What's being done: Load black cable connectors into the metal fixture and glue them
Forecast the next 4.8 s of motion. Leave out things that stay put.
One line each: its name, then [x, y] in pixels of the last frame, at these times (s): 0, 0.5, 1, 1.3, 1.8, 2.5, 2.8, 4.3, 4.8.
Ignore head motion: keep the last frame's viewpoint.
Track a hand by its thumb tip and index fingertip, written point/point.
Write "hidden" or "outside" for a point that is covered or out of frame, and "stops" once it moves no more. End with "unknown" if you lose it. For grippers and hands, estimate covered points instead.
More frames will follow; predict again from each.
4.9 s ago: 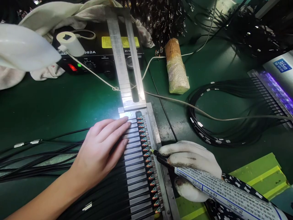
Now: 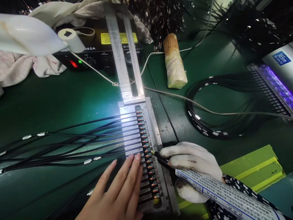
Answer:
glue tube with white and blue label and black nozzle: [223, 193] [233, 212] [229, 208] [230, 211] [230, 209] [233, 216] [232, 215] outside outside
right hand: [176, 185]/[170, 168] [189, 208]/[175, 180] [180, 199]/[172, 177] [184, 205]/[174, 181] [183, 199]/[173, 177] [186, 207]/[175, 182] [182, 205]/[172, 181] [187, 213]/[176, 190] [184, 206]/[176, 187]

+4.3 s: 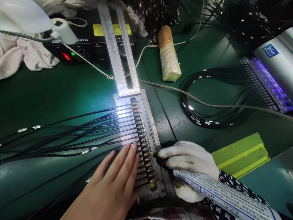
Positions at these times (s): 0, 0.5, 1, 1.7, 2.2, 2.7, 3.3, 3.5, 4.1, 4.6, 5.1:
glue tube with white and blue label and black nozzle: [221, 193] [219, 191] [218, 190] [231, 206] [224, 203] [225, 206] [224, 202] [223, 201] outside [229, 219] outside
left hand: [144, 194]/[142, 158] [144, 190]/[142, 158] [143, 191]/[142, 157] [143, 195]/[142, 159] [142, 194]/[143, 159] [142, 195]/[141, 159] [145, 196]/[143, 161] [142, 193]/[142, 159] [135, 219]/[142, 180] [142, 219]/[145, 180] outside/[144, 178]
right hand: [177, 186]/[168, 170] [174, 182]/[168, 168] [174, 187]/[167, 166] [185, 198]/[174, 177] [177, 195]/[168, 174] [180, 199]/[170, 179] [177, 194]/[169, 175] [175, 190]/[169, 174] [184, 211]/[175, 188] [178, 206]/[172, 184] [181, 210]/[172, 188]

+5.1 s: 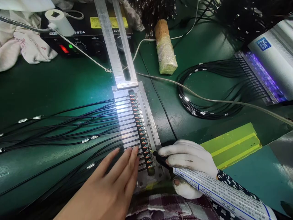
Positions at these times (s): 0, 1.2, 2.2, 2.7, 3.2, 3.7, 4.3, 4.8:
glue tube with white and blue label and black nozzle: [218, 190] [216, 185] [222, 196] [223, 200] [221, 196] [223, 197] [226, 208] [227, 211]
left hand: [136, 197]/[142, 164] [133, 190]/[142, 165] [134, 190]/[141, 166] [130, 187]/[141, 164] [130, 185]/[141, 163] [125, 189]/[142, 163] [128, 191]/[142, 164] [130, 193]/[142, 163]
right hand: [175, 183]/[167, 167] [171, 179]/[167, 162] [176, 186]/[170, 171] [179, 188]/[171, 174] [177, 187]/[169, 170] [178, 188]/[171, 171] [180, 200]/[171, 178] [181, 202]/[172, 181]

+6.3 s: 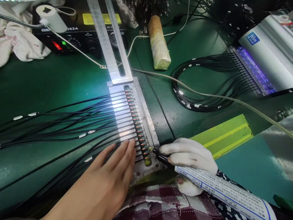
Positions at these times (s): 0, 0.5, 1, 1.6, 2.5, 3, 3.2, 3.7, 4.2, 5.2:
glue tube with white and blue label and black nozzle: [218, 187] [218, 194] [218, 195] [218, 195] [220, 199] [223, 201] [234, 206] [224, 207] [226, 210] [224, 208]
left hand: [127, 182]/[139, 155] [120, 183]/[137, 156] [120, 183]/[138, 155] [121, 184]/[139, 156] [125, 186]/[138, 159] [144, 211]/[145, 178] [140, 202]/[146, 179] [135, 200]/[146, 179] [135, 195]/[145, 176] [137, 200]/[145, 177]
right hand: [177, 184]/[168, 165] [177, 192]/[167, 172] [177, 191]/[168, 172] [177, 191]/[167, 172] [175, 190]/[168, 173] [176, 193]/[169, 174] [186, 197]/[174, 178] [178, 198]/[169, 178] [181, 201]/[171, 182] [178, 196]/[169, 179]

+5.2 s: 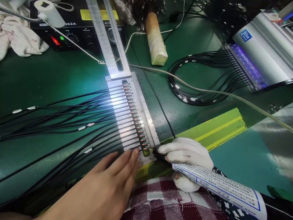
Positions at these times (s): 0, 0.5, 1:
left hand: [135, 183]/[143, 166] [139, 186]/[144, 165] [126, 183]/[143, 166]

